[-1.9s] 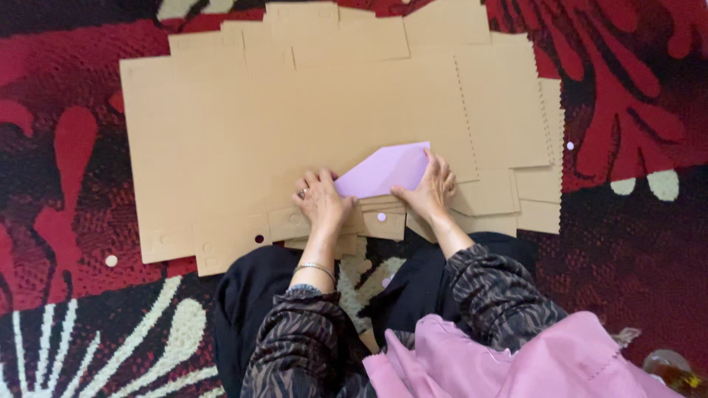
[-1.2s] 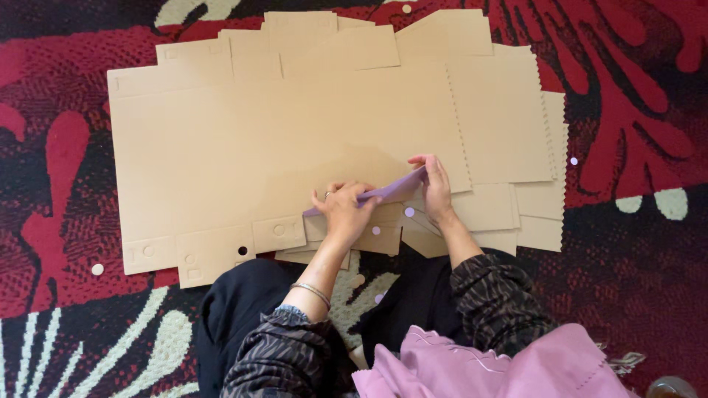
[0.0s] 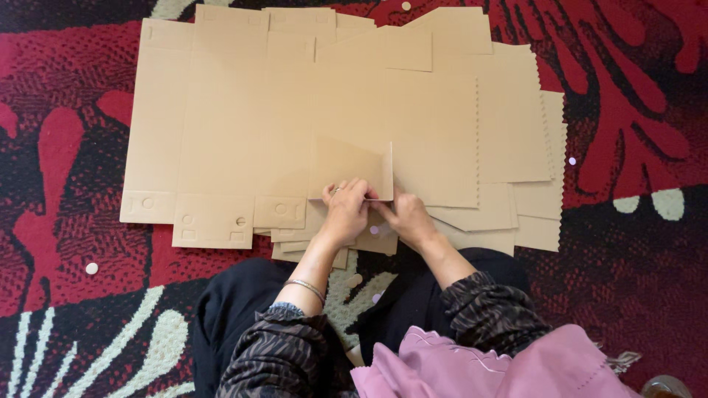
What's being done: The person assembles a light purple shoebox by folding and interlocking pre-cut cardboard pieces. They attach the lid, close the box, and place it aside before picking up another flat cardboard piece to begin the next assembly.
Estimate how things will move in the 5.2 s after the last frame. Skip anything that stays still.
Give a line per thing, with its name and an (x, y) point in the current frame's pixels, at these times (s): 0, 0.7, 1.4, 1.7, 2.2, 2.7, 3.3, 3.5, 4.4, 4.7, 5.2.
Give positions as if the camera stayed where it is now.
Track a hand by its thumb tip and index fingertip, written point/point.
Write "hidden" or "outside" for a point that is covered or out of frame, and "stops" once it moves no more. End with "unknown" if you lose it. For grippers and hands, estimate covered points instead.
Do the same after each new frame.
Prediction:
pre-cut cardboard shoebox blank, brown inside and light purple outside: (304, 130) (297, 96) (278, 125) (275, 124) (281, 112) (297, 95) (323, 89) (331, 86) (341, 82) (338, 84) (350, 92)
left hand: (365, 200)/(373, 197) (338, 187)/(343, 191) (325, 290)/(334, 250) (339, 271)/(320, 228) (325, 240)/(334, 216) (293, 230)/(304, 183) (289, 214)/(303, 178) (285, 202)/(299, 182) (301, 180)/(297, 180) (293, 186)/(298, 181) (299, 183)/(295, 175)
right hand: (373, 203)/(382, 187) (430, 174)/(437, 147) (433, 167)/(465, 155) (431, 161)/(469, 146) (432, 158)/(452, 148) (414, 173)/(428, 170) (438, 182)/(449, 149) (444, 175)/(436, 159) (500, 151)/(488, 143) (460, 152)/(481, 132) (444, 163)/(440, 161)

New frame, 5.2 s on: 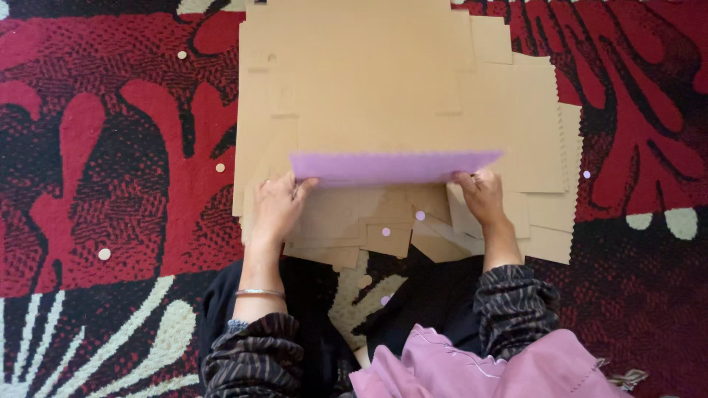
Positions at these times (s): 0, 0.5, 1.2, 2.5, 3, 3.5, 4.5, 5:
left hand: (312, 182)/(308, 173) (316, 172)/(306, 167) (320, 183)/(303, 143) (365, 193)/(342, 157) (396, 150)/(387, 120) (366, 143)/(362, 128) (317, 152)/(298, 160) (316, 164)/(278, 146)
right hand: (456, 170)/(452, 168) (444, 160)/(441, 167) (430, 169)/(451, 157) (433, 136)/(432, 156) (420, 138)/(426, 160) (431, 140)/(432, 160) (438, 155)/(458, 145) (430, 182)/(444, 146)

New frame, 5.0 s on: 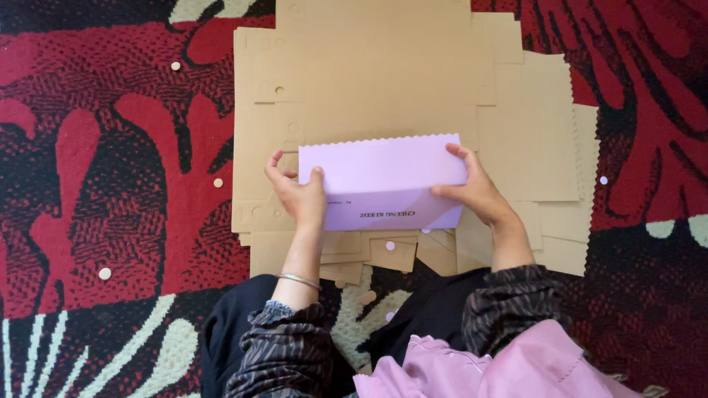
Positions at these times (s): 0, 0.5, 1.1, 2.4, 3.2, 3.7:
left hand: (318, 171)/(279, 154) (347, 207)/(340, 173) (349, 186)/(343, 166) (382, 191)/(384, 188) (386, 187)/(381, 188) (385, 187)/(390, 183)
right hand: (436, 188)/(451, 150) (438, 198)/(443, 161) (439, 182)/(444, 155) (396, 187)/(396, 183) (431, 184)/(427, 179) (411, 182)/(413, 180)

